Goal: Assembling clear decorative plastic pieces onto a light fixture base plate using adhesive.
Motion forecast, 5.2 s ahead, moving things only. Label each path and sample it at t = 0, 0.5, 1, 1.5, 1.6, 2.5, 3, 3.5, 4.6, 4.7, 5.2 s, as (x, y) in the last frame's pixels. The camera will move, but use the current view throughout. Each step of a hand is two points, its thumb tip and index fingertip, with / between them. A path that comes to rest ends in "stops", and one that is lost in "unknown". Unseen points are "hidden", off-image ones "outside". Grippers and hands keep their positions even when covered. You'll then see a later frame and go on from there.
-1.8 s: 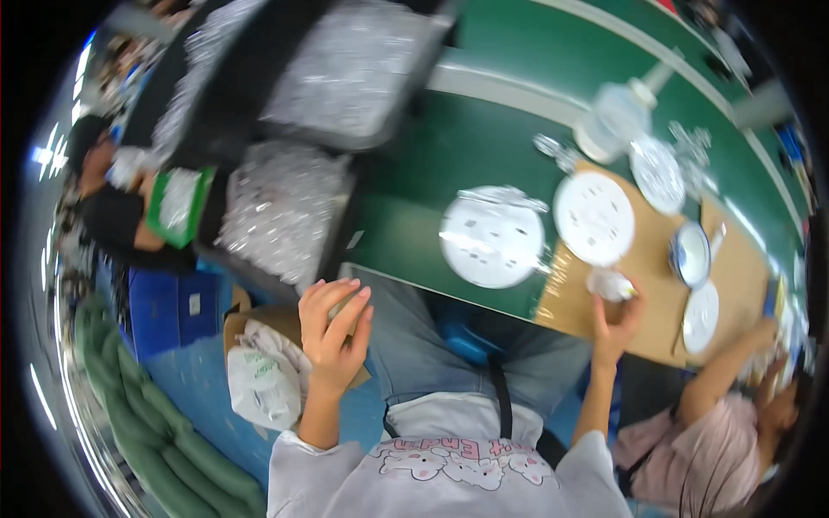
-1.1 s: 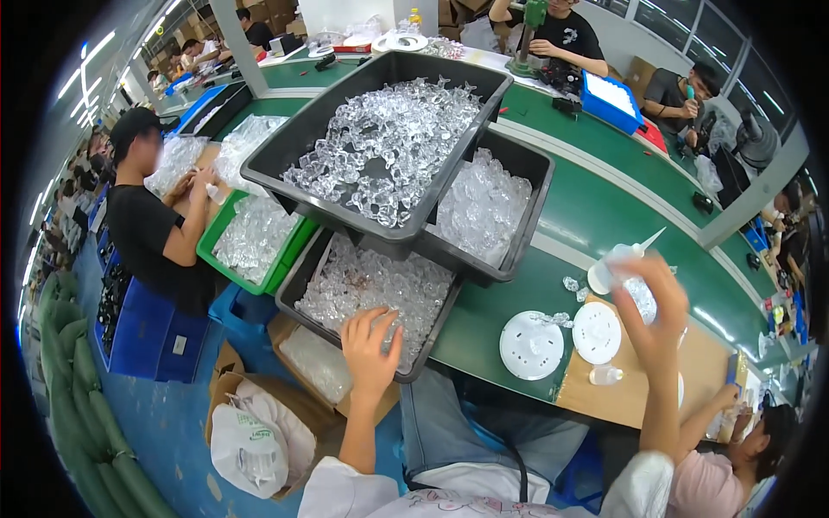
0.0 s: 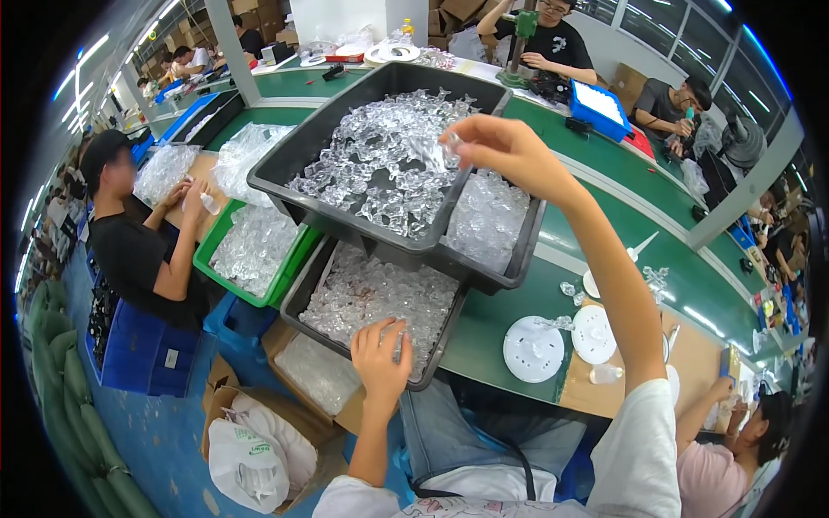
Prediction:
clear plastic figurine: (448, 152) (529, 398) (544, 364) (535, 353) (530, 354) (535, 364) (524, 358) stops
small clear plastic piece: hidden hidden hidden hidden hidden hidden hidden hidden (490, 366) (513, 381) (545, 396)
left hand: (404, 336)/(402, 324) (513, 401)/(518, 377) (502, 382)/(508, 367) (504, 383)/(514, 364) (504, 383)/(514, 364) (512, 379)/(525, 356) (416, 375)/(414, 352) (424, 371)/(424, 358) (481, 379)/(478, 356) (506, 392)/(508, 374) (542, 408)/(546, 396)
right hand: (462, 154)/(451, 143) (547, 413)/(544, 392) (545, 376)/(552, 363) (538, 364)/(544, 352) (537, 362)/(540, 352) (531, 367)/(531, 352) (546, 362)/(549, 348) (440, 326)/(433, 317) (496, 361)/(487, 351) (520, 374)/(507, 365) (551, 408)/(554, 395)

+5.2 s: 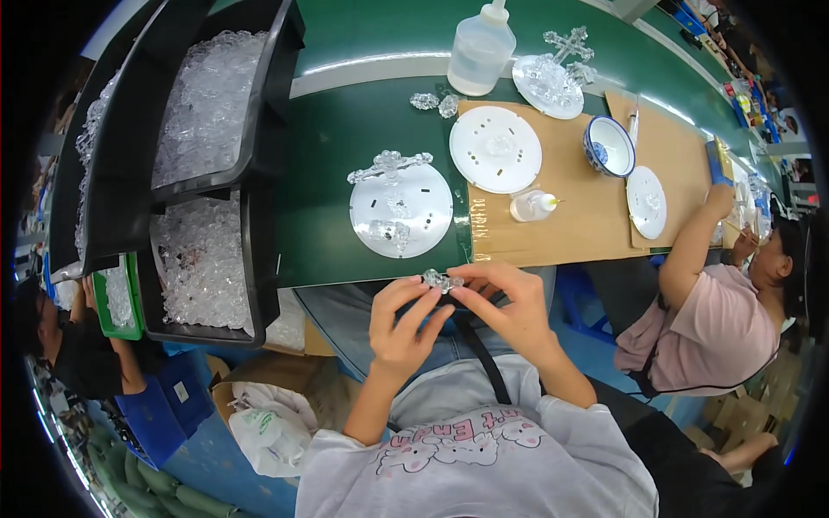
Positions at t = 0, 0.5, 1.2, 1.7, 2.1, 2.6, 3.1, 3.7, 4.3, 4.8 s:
small clear plastic piece: (440, 281) (445, 248) (436, 213) hidden hidden hidden hidden hidden hidden (432, 219)
tapered clear plastic figurine: hidden hidden hidden hidden hidden hidden (147, 309) (431, 293) (360, 255) (329, 217)
left hand: (444, 299)/(436, 285) (440, 279)/(435, 267) (364, 286)/(365, 272) (351, 314)/(347, 303) (117, 304)/(108, 298) (128, 255)/(124, 245) (149, 320)/(148, 300) (412, 297)/(412, 280) (370, 271)/(346, 225) (341, 220)/(321, 210)
right hand: (459, 293)/(458, 272) (458, 258)/(453, 235) (441, 223)/(439, 208) (468, 217)/(464, 199) (498, 255)/(495, 246) (489, 265)/(486, 254) (440, 291)/(431, 277) (439, 301)/(434, 263) (386, 264)/(352, 233) (506, 278)/(506, 253)

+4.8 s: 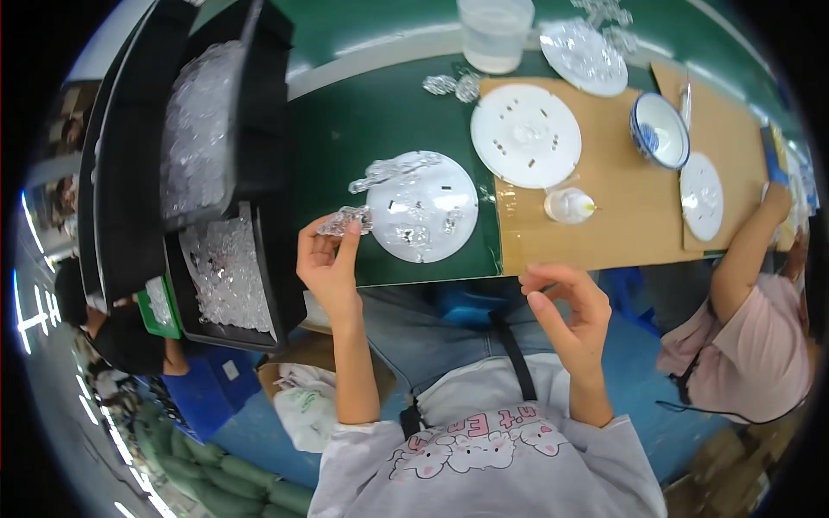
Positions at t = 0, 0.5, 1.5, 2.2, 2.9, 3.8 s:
tapered clear plastic figurine: (346, 221) (345, 213) (357, 215) (340, 213) (355, 215) (382, 208)
left hand: (359, 224)/(338, 214) (350, 217)/(333, 211) (364, 219)/(344, 209) (351, 217)/(331, 209) (363, 223)/(341, 213) (388, 218)/(371, 194)
right hand: (532, 294)/(533, 266) (535, 301)/(532, 280) (531, 301)/(529, 282) (526, 307)/(523, 286) (530, 304)/(529, 284) (564, 318)/(563, 301)

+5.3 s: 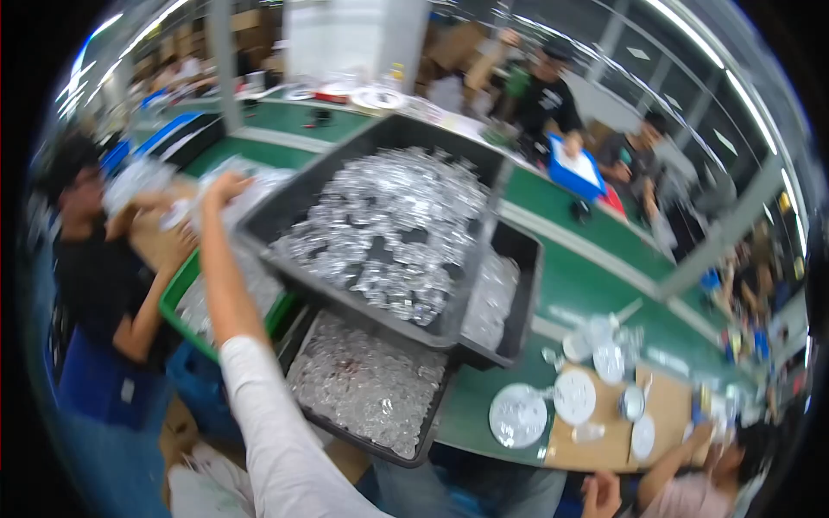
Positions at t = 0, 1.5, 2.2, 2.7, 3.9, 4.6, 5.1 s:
tall clear plastic figurine: hidden hidden hidden (176, 185) (583, 440) (556, 406) (566, 398)
left hand: (249, 179)/(238, 192) (218, 194)/(226, 184) (197, 143)/(209, 139) (154, 196)/(150, 185) (589, 445)/(594, 423) (486, 438)/(492, 429) (488, 438)/(493, 428)
right hand: (590, 482)/(596, 472) (600, 479)/(605, 470) (597, 482)/(603, 472) (592, 472)/(597, 463) (574, 458)/(581, 426) (551, 413)/(559, 398) (560, 405)/(568, 391)

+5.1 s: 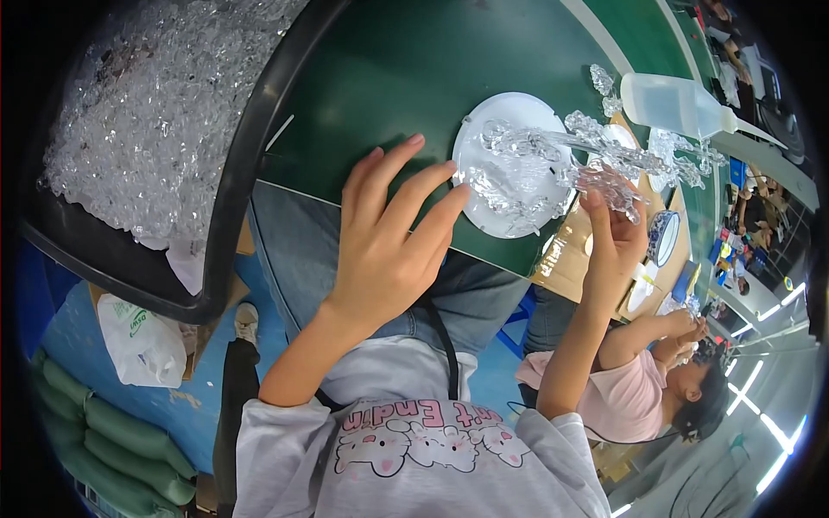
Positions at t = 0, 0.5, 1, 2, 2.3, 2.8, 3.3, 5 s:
right hand: (593, 193)/(609, 174) (598, 190)/(608, 174) (586, 194)/(609, 170) (589, 188)/(594, 175) (581, 191)/(595, 176) (579, 190)/(598, 174) (577, 195)/(591, 174) (570, 194)/(587, 168)

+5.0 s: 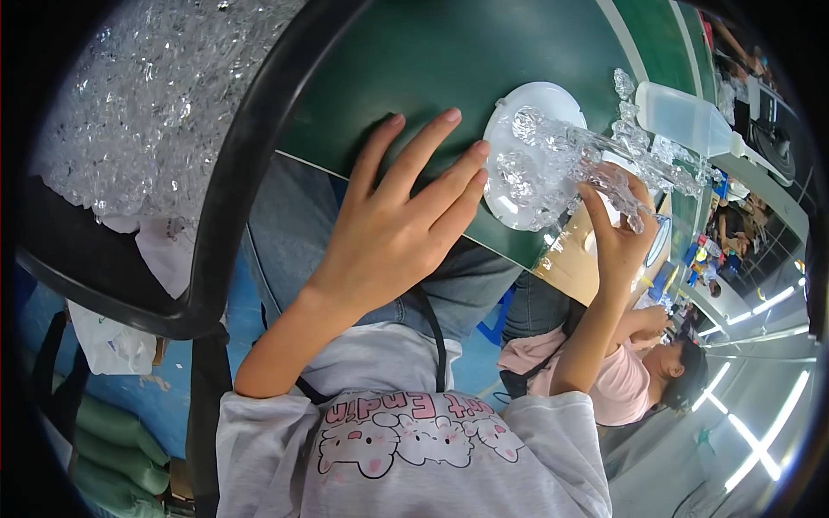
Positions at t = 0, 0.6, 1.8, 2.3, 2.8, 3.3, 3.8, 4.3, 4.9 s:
tall clear plastic figurine: (611, 192) (606, 197) (618, 183) (621, 185) (614, 194) (609, 187) (595, 180) (582, 174) (549, 177)
left hand: (452, 202)/(473, 180) (448, 204)/(475, 179) (450, 205)/(472, 183) (451, 204)/(472, 182) (450, 206)/(472, 181) (448, 205)/(472, 181) (432, 202)/(466, 176) stops
right hand: (580, 190)/(599, 168) (582, 190)/(596, 167) (590, 192)/(600, 173) (587, 192)/(599, 172) (582, 189)/(603, 172) (580, 188)/(596, 170) (581, 190)/(592, 177) (575, 205)/(590, 199) (542, 198)/(555, 196)

